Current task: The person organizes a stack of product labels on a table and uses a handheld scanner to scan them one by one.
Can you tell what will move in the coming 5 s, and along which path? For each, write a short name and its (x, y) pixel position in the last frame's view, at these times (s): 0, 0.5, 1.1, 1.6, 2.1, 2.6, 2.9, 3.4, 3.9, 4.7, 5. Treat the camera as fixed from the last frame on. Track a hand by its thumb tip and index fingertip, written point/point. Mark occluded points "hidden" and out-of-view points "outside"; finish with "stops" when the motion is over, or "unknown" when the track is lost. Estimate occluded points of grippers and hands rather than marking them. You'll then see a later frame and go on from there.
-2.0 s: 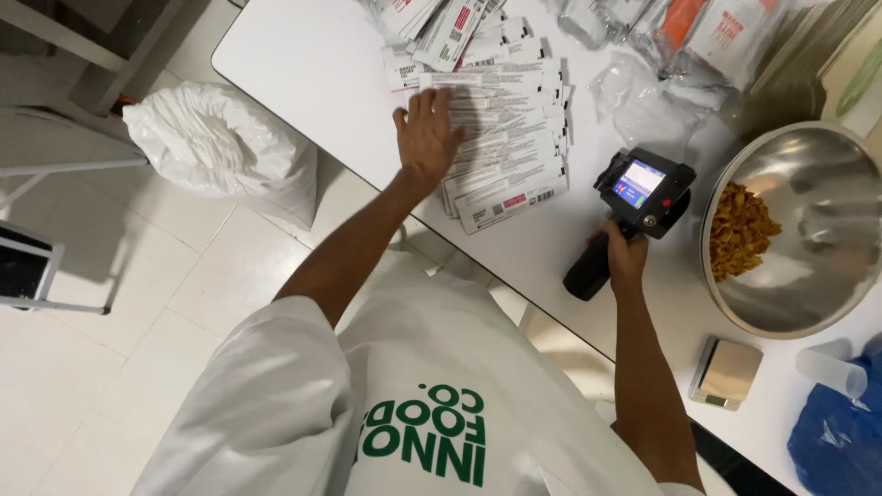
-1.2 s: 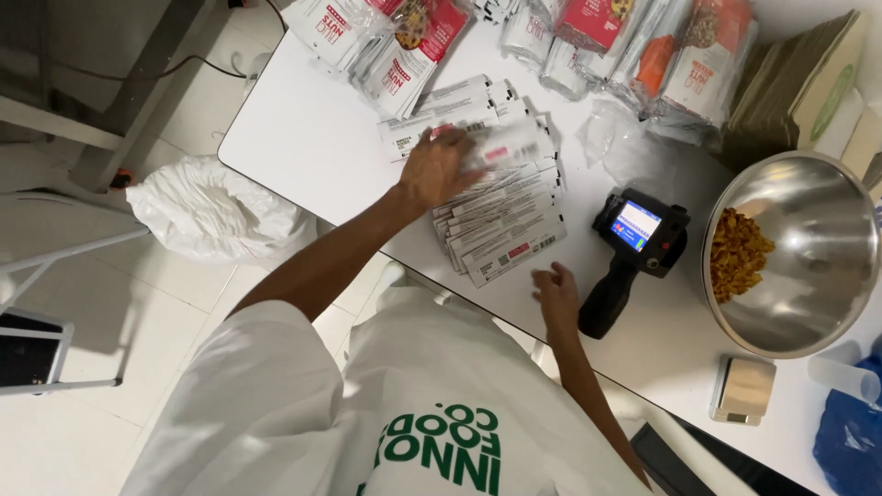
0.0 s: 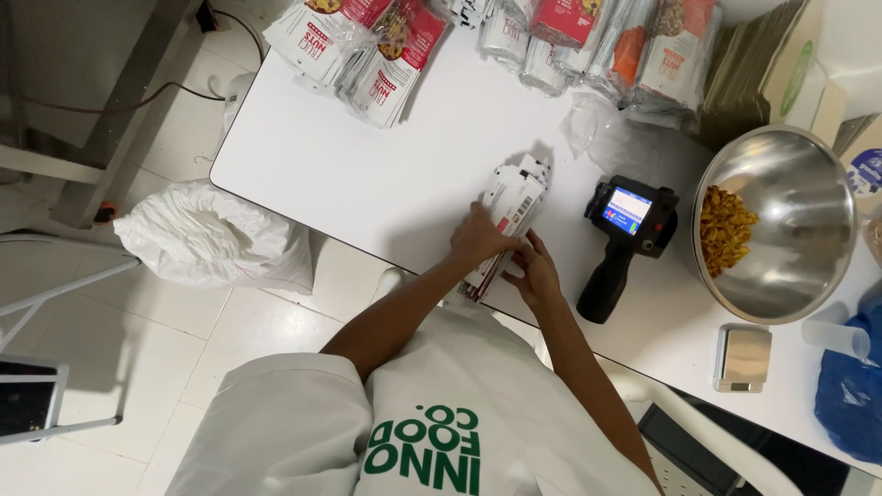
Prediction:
stack of red and white pouches: (507, 220) (507, 241) (535, 226) (530, 230) (534, 247) (526, 264) (519, 254) (552, 227) (557, 242) (559, 210) (530, 225)
clear plastic bag: (601, 132) (601, 132) (601, 132) (601, 132) (601, 132) (601, 132) (601, 132) (601, 132) (601, 132) (594, 128) (546, 153)
left hand: (533, 238)/(483, 206) (513, 233)/(478, 212) (561, 224)/(555, 208) (571, 256)/(518, 198) (524, 265)/(532, 242) (506, 315)/(554, 230) (552, 147)/(552, 132) (571, 249)/(539, 228) (583, 197)/(560, 194) (566, 137)/(584, 136) (519, 145)/(515, 163)
right hand: (519, 238)/(526, 227) (518, 243)/(505, 236) (537, 229)/(517, 230) (562, 223)/(527, 229) (548, 258)/(537, 244) (552, 241)/(527, 247) (549, 256)/(543, 254) (567, 202)/(557, 201) (552, 220)/(565, 208) (556, 182)/(564, 173) (516, 219)/(523, 186)

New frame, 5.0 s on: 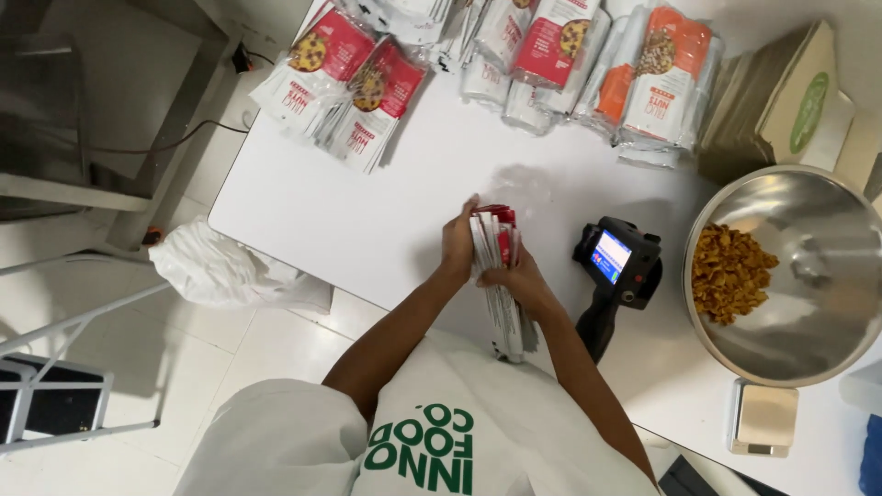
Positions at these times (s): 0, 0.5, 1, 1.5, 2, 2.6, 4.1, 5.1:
stack of red and white pouches: (502, 276) (499, 296) (415, 169) (324, 65) (314, 73) stops
stack of red and white pouches: (557, 39) (557, 39) (557, 39) (557, 39) (535, 91) (458, 323) (496, 240) (469, 283)
clear plastic bag: (515, 204) (497, 255) (414, 136) (330, 40) (325, 46) stops
clear plastic bag: hidden hidden hidden (559, 19) (532, 83) (455, 326) (543, 215) (713, 103)
left hand: (484, 199)/(488, 212) (494, 291)/(497, 281) (424, 206)/(398, 176) (325, 95)/(274, 41) (477, 185)/(465, 100) (455, 318)/(460, 300) (453, 241)/(443, 225) (457, 215)/(437, 209)
right hand: (471, 278)/(487, 240) (491, 286)/(483, 298) (452, 258)/(458, 222) (545, 86)/(568, 87) (545, 101)/(537, 121) (477, 360)/(466, 300) (556, 272)/(558, 209) (538, 98)/(542, 110)

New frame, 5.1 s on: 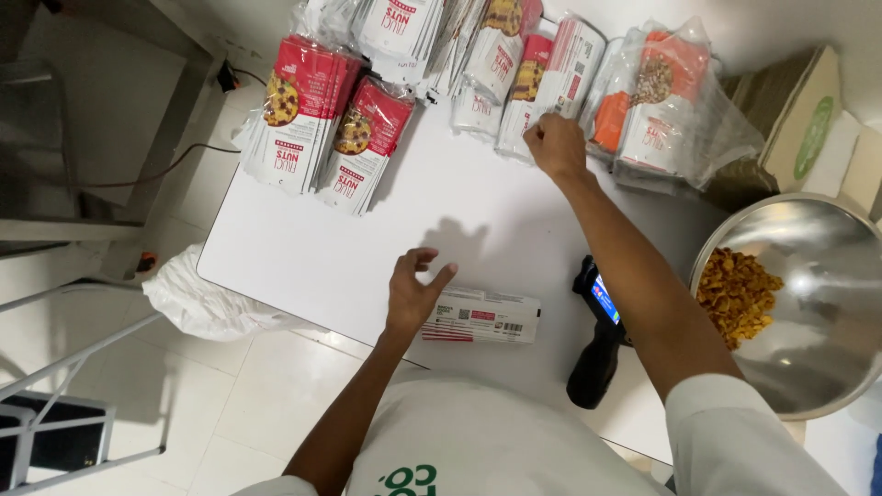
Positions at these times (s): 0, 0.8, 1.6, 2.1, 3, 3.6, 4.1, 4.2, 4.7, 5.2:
black handheld scanner with screen: (604, 324) (604, 324) (604, 324) (604, 324) (604, 324) (604, 324) (604, 324) (604, 324) (619, 326) (603, 380)
stack of red and white pouches: (569, 69) (569, 73) (472, 270) (473, 425) (484, 354) (452, 328) (313, 294) (320, 285) (316, 295) (316, 295)
clear plastic bag: (569, 69) (569, 73) (472, 268) (473, 421) (478, 340) (501, 325) (687, 178) (601, 239) stops
left hand: (455, 264)/(435, 255) (490, 279)/(485, 278) (511, 301)/(490, 284) (469, 409)/(472, 414) (417, 353)/(420, 406) (419, 340)/(384, 300) (279, 301)/(268, 289) (288, 289)/(249, 288) (477, 360)/(497, 313) (474, 328)/(471, 311)
right hand: (535, 129)/(539, 141) (555, 122)/(544, 135) (478, 346)/(511, 265) (504, 478)/(475, 421) (505, 425)/(504, 368) (489, 384)/(500, 320) (657, 223)/(778, 202) (670, 284)/(734, 265) (570, 347)/(598, 333) (570, 407)/(576, 409)

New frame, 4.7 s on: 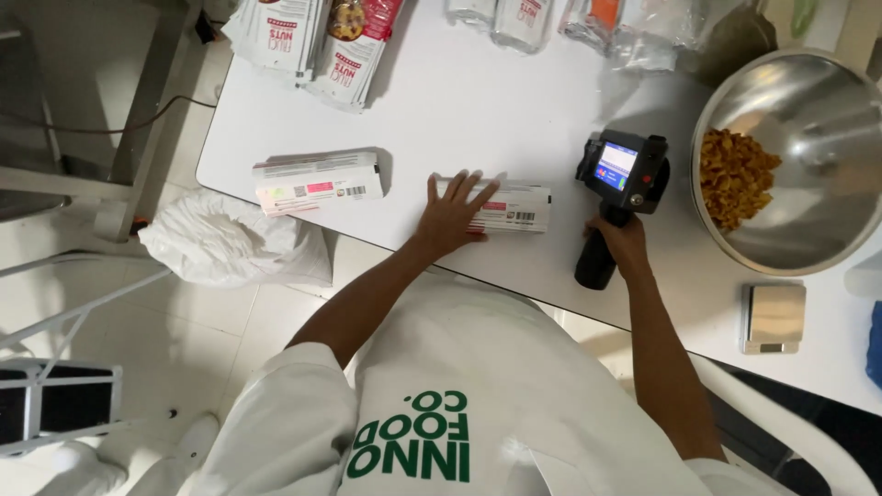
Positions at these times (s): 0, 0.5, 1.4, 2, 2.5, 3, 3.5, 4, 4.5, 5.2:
black handheld scanner with screen: (619, 190) (608, 226) (550, 234) (556, 233) (544, 235) (542, 239) (563, 233) (590, 236) (597, 237) (588, 235)
single white barcoded pouch: hidden (504, 208) (462, 142) (432, 128) stops
single white barcoded pouch: hidden hidden hidden hidden hidden (482, 211) (476, 159) (464, 147) (464, 147) hidden
single white barcoded pouch: hidden hidden hidden hidden hidden hidden (485, 212) (502, 175) (446, 166) hidden
single white barcoded pouch: hidden hidden hidden hidden hidden hidden hidden (492, 217) (503, 196) hidden
left hand: (482, 239)/(499, 183) (477, 211)/(472, 194) (470, 206)/(466, 187) (470, 212)/(468, 200) (469, 214)/(469, 200) (472, 217)/(472, 204) (458, 192)/(452, 179) (458, 191)/(459, 183) (469, 213)/(467, 206) (448, 190)/(448, 175)
right hand: (573, 216)/(598, 209) (577, 259)/(583, 263) (534, 274)/(539, 277) (539, 272)/(543, 278) (528, 275)/(534, 281) (530, 278)/(534, 280) (539, 272)/(543, 274) (556, 275)/(563, 276) (562, 274)/(567, 276) (549, 274)/(560, 274)

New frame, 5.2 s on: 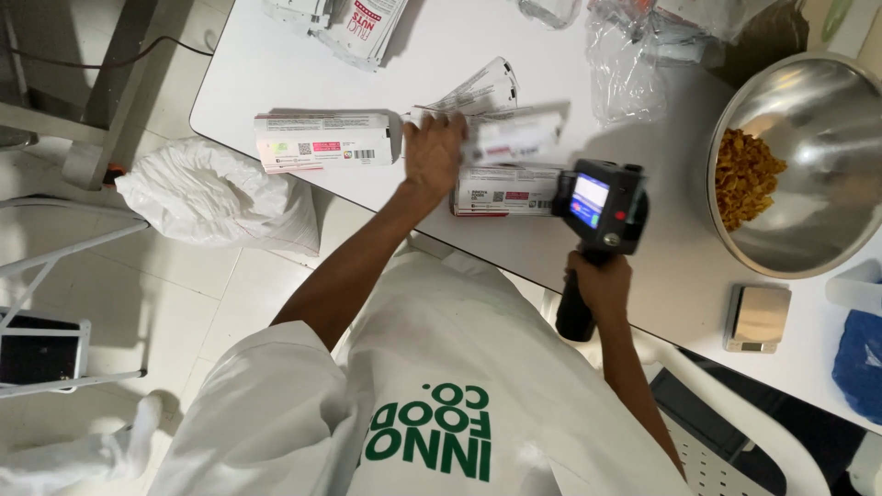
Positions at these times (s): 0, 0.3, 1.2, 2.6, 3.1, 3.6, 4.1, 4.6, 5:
black handheld scanner with screen: (598, 225) (572, 219) (558, 218) (583, 222) (568, 221) (640, 249) (636, 240) (635, 237) (629, 237)
single white barcoded pouch: (504, 139) (471, 128) hidden hidden hidden hidden hidden hidden hidden
single white barcoded pouch: hidden hidden hidden (471, 133) (471, 133) (471, 133) (478, 133) (442, 67) (438, 62)
left hand: (461, 164)/(464, 148) (479, 197)/(481, 186) (477, 181)/(473, 156) (475, 197)/(478, 187) (472, 191)/(476, 174) (455, 138)/(454, 113) (450, 112)/(458, 114) (460, 129)/(461, 109) (460, 127)/(461, 115)
right hand: (559, 260)/(569, 261) (554, 258)/(559, 260) (537, 257)/(545, 261) (566, 260)/(570, 261) (551, 258)/(554, 261) (593, 272)/(591, 252) (589, 264)/(593, 250) stops

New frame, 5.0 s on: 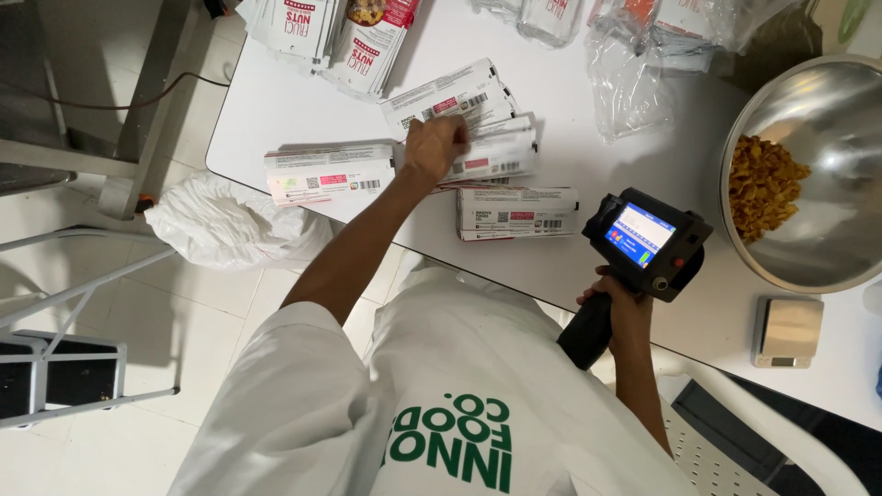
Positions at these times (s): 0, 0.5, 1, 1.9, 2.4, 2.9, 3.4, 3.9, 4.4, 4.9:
black handheld scanner with screen: (637, 260) (627, 257) (627, 258) (620, 257) (625, 256) (557, 242) (562, 245) (578, 245) (614, 249) (596, 241)
single white barcoded pouch: hidden hidden hidden hidden hidden hidden (500, 210) (488, 162) (467, 150) (467, 150)
left hand: (463, 153)/(464, 141) (457, 160)/(453, 135) (439, 107)/(440, 93) (490, 197)/(486, 184) (493, 207)/(491, 197) (486, 219)/(485, 208) (486, 220)/(482, 198) (479, 203)/(475, 182) (483, 212)/(483, 200) (484, 211)/(484, 201)
right hand: (594, 284)/(599, 272) (584, 283)/(591, 273) (588, 284)/(592, 274) (578, 280)/(585, 276) (581, 280)/(591, 273) (533, 278)/(542, 279) (538, 280)/(544, 279) (546, 279)/(555, 281) (579, 281)/(586, 281) (562, 273)/(571, 275)

